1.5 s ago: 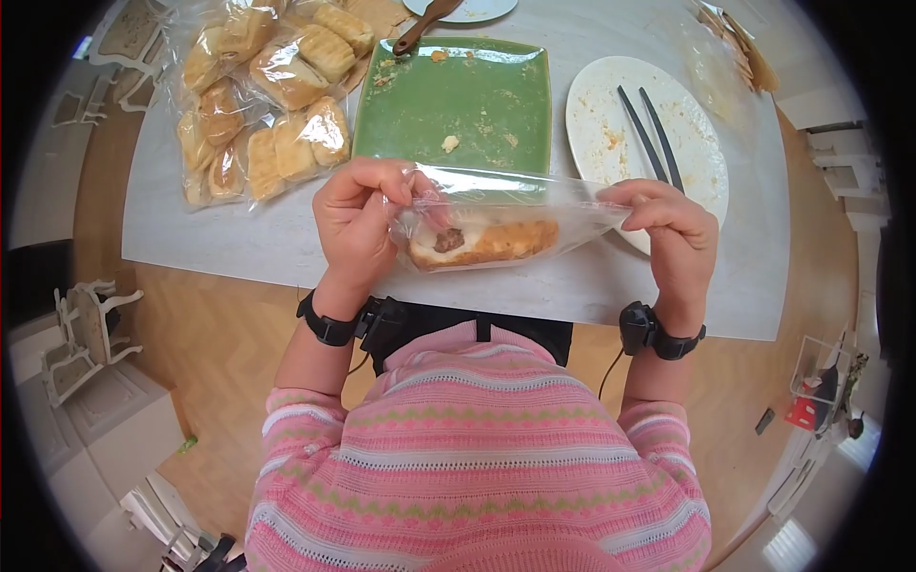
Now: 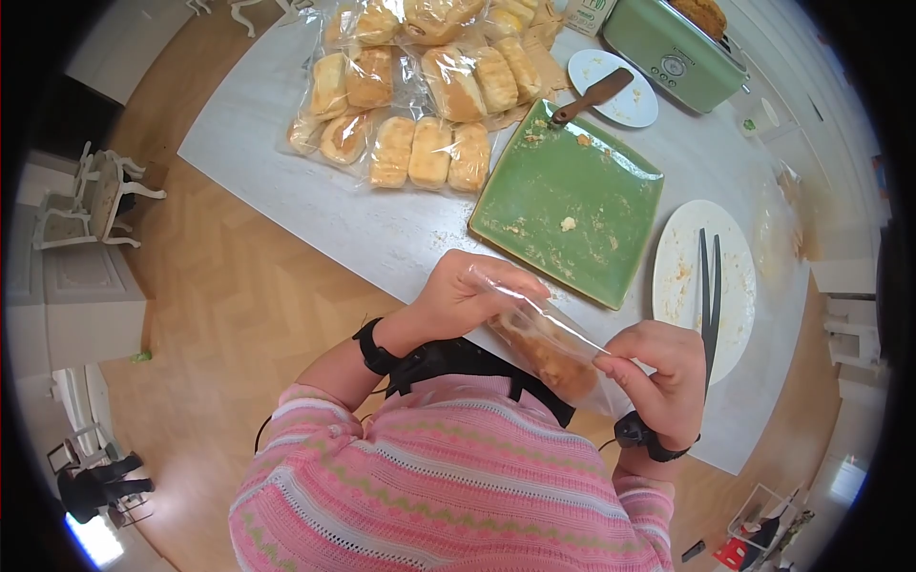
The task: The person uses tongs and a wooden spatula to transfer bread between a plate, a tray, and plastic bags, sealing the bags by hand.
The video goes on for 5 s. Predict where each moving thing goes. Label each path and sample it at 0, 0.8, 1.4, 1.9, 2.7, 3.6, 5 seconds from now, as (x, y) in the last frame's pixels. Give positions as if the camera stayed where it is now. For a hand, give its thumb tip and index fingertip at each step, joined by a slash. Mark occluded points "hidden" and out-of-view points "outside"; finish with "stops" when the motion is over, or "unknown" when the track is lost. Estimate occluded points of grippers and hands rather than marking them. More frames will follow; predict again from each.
clear plastic bag with long raisin bread: (547, 347) (406, 123) (426, 128) (441, 116) (447, 126) (429, 119) (429, 119)
black tongs: (710, 307) (710, 307) (710, 307) (710, 307) (715, 306) (699, 262) (632, 137)
brown wooden spatula: (594, 94) (594, 94) (594, 94) (594, 94) (594, 94) (594, 94) (606, 126)
left hand: (525, 314)/(536, 290) (349, 62)/(356, 62) (372, 69)/(345, 51) (447, 143)/(445, 79) (439, 157)/(441, 90) (532, 171)/(544, 118) (614, 162)/(588, 153)
right hand: (606, 361)/(608, 358) (587, 313)/(587, 288) (583, 317)/(582, 295) (587, 324)/(586, 305) (706, 356)/(721, 346) (693, 316)/(694, 298) (629, 160)/(620, 153)

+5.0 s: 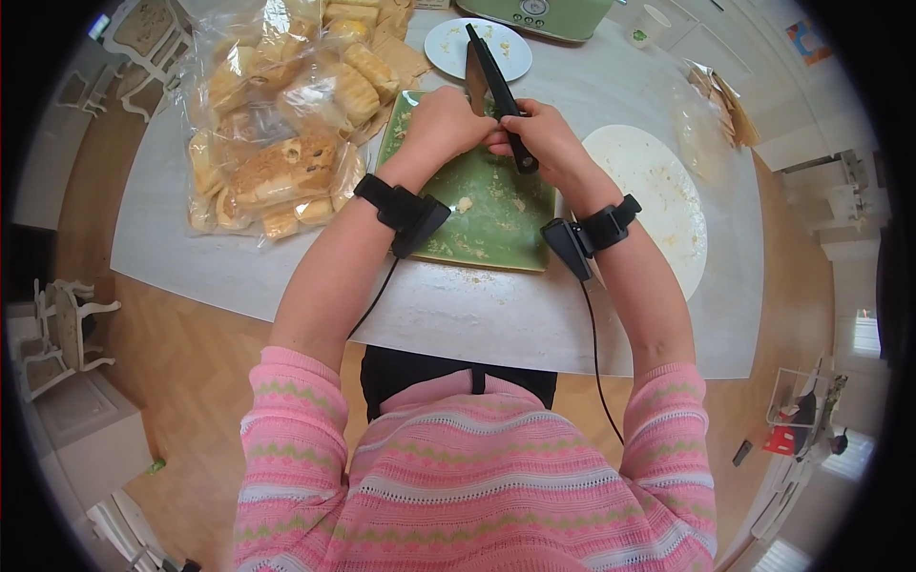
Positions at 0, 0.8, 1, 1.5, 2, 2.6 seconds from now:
black tongs: (499, 93) (496, 86) (491, 75) (490, 34) stops
brown wooden spatula: (477, 92) (484, 101) (495, 97) (505, 54) stops
left hand: (489, 125)/(462, 127) (519, 164)/(511, 148) (527, 171)/(519, 144) (522, 229)/(527, 206) (498, 258)/(504, 237) (487, 245)/(494, 244)
right hand: (504, 117)/(496, 114) (507, 136)/(503, 120) (521, 130)/(510, 112) (534, 70)/(523, 61) (534, 71)/(525, 61) (532, 64)/(539, 58)

